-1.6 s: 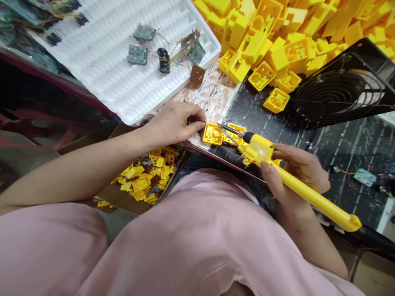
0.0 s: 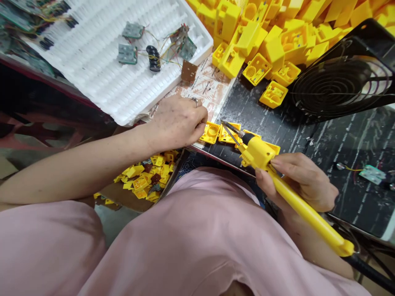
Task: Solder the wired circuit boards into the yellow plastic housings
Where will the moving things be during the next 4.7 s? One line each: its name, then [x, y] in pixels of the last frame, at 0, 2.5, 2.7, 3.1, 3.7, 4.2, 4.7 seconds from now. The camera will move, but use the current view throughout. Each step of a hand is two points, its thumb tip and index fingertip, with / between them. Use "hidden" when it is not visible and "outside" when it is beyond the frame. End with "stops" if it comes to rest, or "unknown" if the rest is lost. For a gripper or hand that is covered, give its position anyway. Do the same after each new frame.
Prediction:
yellow soldering gun: [281, 184] hidden [271, 186] [264, 185] [276, 177] [265, 178] [280, 183]
left hand: [200, 121]/[197, 122] [193, 124]/[191, 129] [194, 127]/[190, 133] [195, 127]/[190, 131] [193, 124]/[194, 128] [199, 120]/[198, 125] [200, 121]/[200, 125]

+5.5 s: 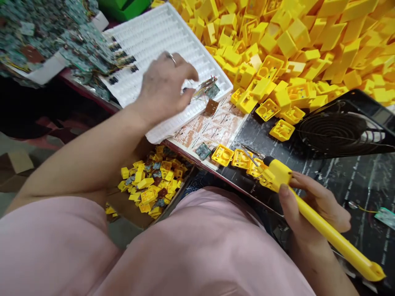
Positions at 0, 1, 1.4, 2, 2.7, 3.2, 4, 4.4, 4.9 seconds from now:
yellow soldering gun: [299, 202] [312, 204] [322, 211] [331, 215] [302, 216] [312, 218] [309, 219] [321, 211] [254, 168]
left hand: [195, 83]/[192, 87] [185, 47]/[184, 49] [224, 136]/[227, 137] [229, 144]/[226, 147] [229, 150]/[225, 151] [232, 150]/[227, 150] [229, 150]/[227, 149] [231, 145]/[233, 149] [234, 152]/[229, 156]
right hand: [274, 180]/[289, 170] [285, 182]/[300, 174] [294, 187]/[310, 178] [299, 189]/[319, 179] [264, 192]/[282, 202] [277, 195]/[293, 205] [274, 194]/[288, 201] [284, 196]/[287, 170] [234, 165]/[236, 153]

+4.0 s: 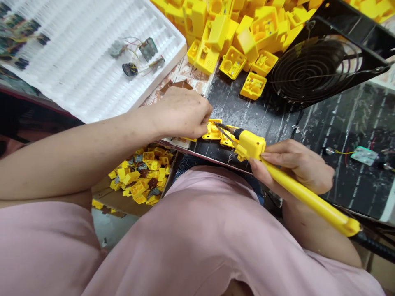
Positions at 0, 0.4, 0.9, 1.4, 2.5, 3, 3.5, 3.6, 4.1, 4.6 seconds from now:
yellow soldering gun: [278, 175] [285, 166] [227, 137] [327, 194] [294, 192] [294, 175] [306, 178] [310, 180] [314, 189] [297, 195]
left hand: [200, 123]/[200, 123] [197, 117]/[205, 122] [201, 124]/[201, 130] [199, 129]/[198, 135] [200, 128]/[197, 134] [195, 111]/[196, 112] unknown
right hand: [243, 158]/[258, 163] [251, 159]/[252, 130] [207, 139]/[206, 124] [278, 175]/[324, 146] [249, 176]/[255, 182] [267, 159]/[308, 140] [272, 160]/[297, 148] [269, 161]/[302, 146] [274, 176]/[299, 163] [258, 179]/[269, 174]

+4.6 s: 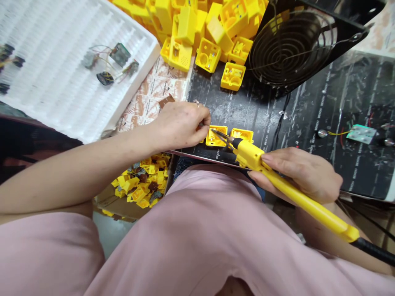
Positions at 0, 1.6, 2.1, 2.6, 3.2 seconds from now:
yellow soldering gun: [281, 184] [286, 185] [278, 186] [286, 180] [295, 173]
right hand: [244, 172]/[250, 166] [252, 177]/[258, 174] [247, 176]/[255, 178] unknown

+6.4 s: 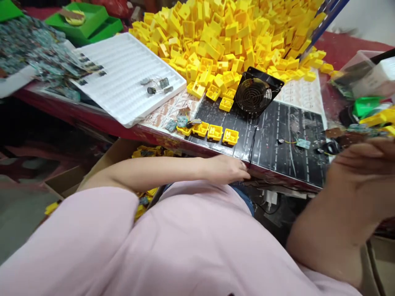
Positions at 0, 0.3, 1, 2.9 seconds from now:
yellow soldering gun: hidden hidden [292, 158] [262, 153]
left hand: [238, 173]/[243, 177] [183, 119]/[186, 121] [201, 115]/[201, 120] [205, 133]/[201, 139]

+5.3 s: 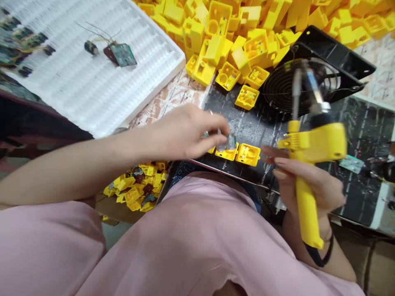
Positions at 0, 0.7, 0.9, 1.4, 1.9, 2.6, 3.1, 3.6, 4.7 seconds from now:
yellow soldering gun: hidden [334, 191] [353, 194] [300, 188] [386, 199] [314, 215] [327, 217] [343, 219] [327, 219]
green wired circuit board: [226, 142] [305, 205] [333, 201] [317, 203] hidden hidden hidden hidden hidden
left hand: [217, 134]/[215, 119] [269, 158]/[256, 151] [265, 164]/[268, 166] [308, 173]/[277, 169] [230, 141]/[225, 145] [233, 144]/[229, 145] [233, 145]/[229, 145] [234, 145]/[229, 145] [233, 148]/[226, 153]

